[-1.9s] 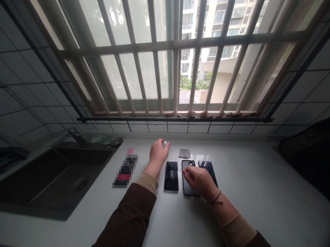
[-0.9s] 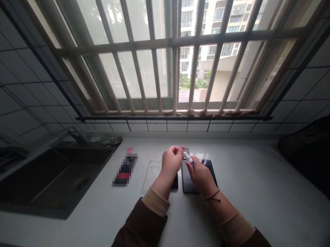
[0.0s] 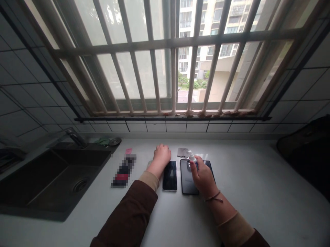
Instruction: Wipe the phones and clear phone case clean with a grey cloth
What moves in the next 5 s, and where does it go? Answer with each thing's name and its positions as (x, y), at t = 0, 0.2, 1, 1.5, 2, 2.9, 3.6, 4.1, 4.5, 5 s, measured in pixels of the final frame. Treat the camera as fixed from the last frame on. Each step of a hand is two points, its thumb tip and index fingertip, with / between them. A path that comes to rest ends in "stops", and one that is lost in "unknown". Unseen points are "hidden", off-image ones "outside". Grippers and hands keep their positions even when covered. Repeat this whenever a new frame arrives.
small white spray bottle: (193, 159) (193, 159) (199, 160) (196, 167) (196, 169) hidden hidden hidden hidden (195, 155)
grey cloth: (183, 152) (183, 152) (184, 158) (181, 169) (175, 165) (176, 165) (176, 165) (178, 165) (177, 166) (176, 169)
left hand: (170, 151)/(169, 150) (179, 152)/(177, 151) (181, 158)/(175, 161) (181, 165)/(183, 166) (173, 160)/(174, 160) (171, 161)/(174, 159) (172, 162)/(175, 161) (172, 162)/(175, 161) (174, 162)/(176, 161) (180, 165)/(179, 165)
right hand: (191, 162)/(190, 158) (192, 162)/(191, 158) (191, 159)/(192, 165) (183, 168)/(190, 169) (198, 156)/(190, 158) (182, 170)/(178, 160) (183, 169)/(179, 159) (183, 168)/(181, 156) (182, 170)/(178, 160) (190, 156)/(191, 152)

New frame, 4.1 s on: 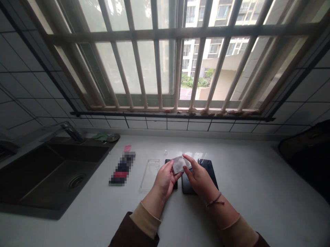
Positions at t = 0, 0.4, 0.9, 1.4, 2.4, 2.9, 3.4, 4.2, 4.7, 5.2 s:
small white spray bottle: hidden hidden (197, 155) (185, 143) (183, 146) stops
grey cloth: (179, 164) (179, 165) (178, 169) (180, 170) (181, 166) (190, 166) (190, 167) (184, 176) (184, 176) (185, 166)
clear phone case: (150, 175) (150, 175) (150, 175) (150, 175) (150, 175) (150, 175) (152, 175) (175, 173) (176, 176) (188, 187)
left hand: (173, 161)/(177, 160) (175, 161)/(177, 160) (182, 164)/(181, 164) (180, 165)/(181, 165) (175, 159)/(179, 161) (171, 159)/(172, 161) (147, 165)/(145, 168) (174, 158)/(177, 164) (168, 157)/(179, 156) (182, 164)/(194, 166)
right hand: (185, 168)/(183, 155) (184, 170)/(180, 159) (193, 156)/(193, 151) (180, 144)/(183, 142) (187, 160)/(182, 161) (195, 161)/(190, 164) (196, 162)/(189, 164) (189, 169)/(180, 168) (190, 168)/(182, 169) (189, 167)/(185, 167)

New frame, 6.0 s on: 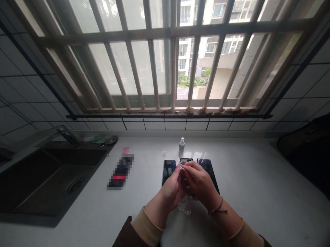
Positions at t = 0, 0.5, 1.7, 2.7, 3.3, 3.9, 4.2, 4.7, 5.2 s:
grey cloth: (182, 169) (175, 175) (182, 165) (171, 187) (192, 161) (180, 165) (176, 178) (175, 185) (199, 161)
clear phone case: (184, 191) (178, 182) (184, 185) (169, 174) (181, 181) (180, 177) (168, 172) (165, 172) (177, 183)
left hand: (180, 165)/(193, 166) (170, 162)/(182, 162) (176, 163)/(189, 165) (160, 157)/(170, 155) (181, 165)/(185, 160) (175, 161)/(177, 158) (156, 157)/(164, 154) (153, 159)/(161, 155) (171, 159)/(182, 164)
right hand: (186, 171)/(179, 167) (179, 181)/(173, 179) (188, 171)/(182, 167) (177, 187)/(175, 192) (197, 164)/(193, 161) (185, 172)/(178, 168) (181, 177)/(176, 179) (178, 181)/(175, 186) (205, 157)/(201, 159)

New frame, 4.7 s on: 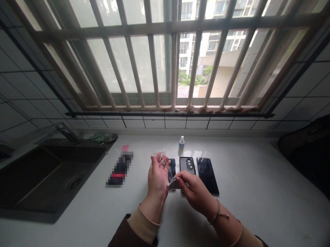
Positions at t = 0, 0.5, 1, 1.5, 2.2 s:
grey cloth: (173, 183) (199, 160) (188, 163) (188, 162) (180, 169)
clear phone case: (163, 170) (175, 182) (181, 192) (175, 182) (168, 170)
left hand: (152, 157)/(160, 153) (170, 158)/(181, 163) (179, 163)/(191, 173) (171, 159)/(182, 163) (158, 157)/(165, 156)
right hand: (177, 180)/(174, 184) (205, 156)/(200, 158) (195, 160)/(190, 163) (194, 162)/(190, 164) (187, 172)/(181, 172)

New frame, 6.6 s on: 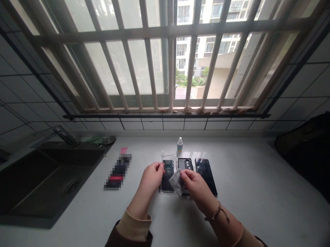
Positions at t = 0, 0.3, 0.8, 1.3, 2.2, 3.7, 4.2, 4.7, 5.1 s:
grey cloth: (176, 182) (181, 177) (182, 176) (183, 175) (178, 178) (191, 164) (195, 163) (196, 164) (191, 166)
lilac phone with black screen: (167, 176) (167, 176) (167, 176) (167, 176) (168, 173) (187, 181) (183, 179) (184, 183) (185, 186)
right hand: (180, 171)/(177, 178) (184, 169)/(181, 174) (186, 168)/(183, 174) (188, 167)/(184, 173) (183, 168)/(178, 170) (197, 160)/(194, 165) (199, 160)/(194, 161) (205, 160)/(198, 160) (200, 165)/(193, 165)

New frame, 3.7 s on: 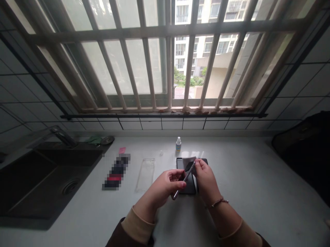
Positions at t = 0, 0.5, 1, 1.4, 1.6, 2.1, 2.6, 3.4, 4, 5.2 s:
grey cloth: (189, 163) (192, 162) (194, 163) (189, 165) (189, 167) (182, 164) (171, 181) (193, 159) (163, 190) (173, 175)
lilac phone with black screen: (184, 180) (181, 178) (182, 182) (183, 185) (181, 184) (180, 188) (174, 174) (177, 182) (169, 173) (172, 174)
right hand: (194, 159)/(191, 164) (197, 159)/(192, 160) (202, 159)/(195, 160) (197, 164)/(191, 164) (197, 167)/(190, 165) (191, 172)/(184, 164) (179, 184)/(170, 179) (198, 161)/(194, 159) (171, 195)/(161, 192) (179, 179)/(171, 172)

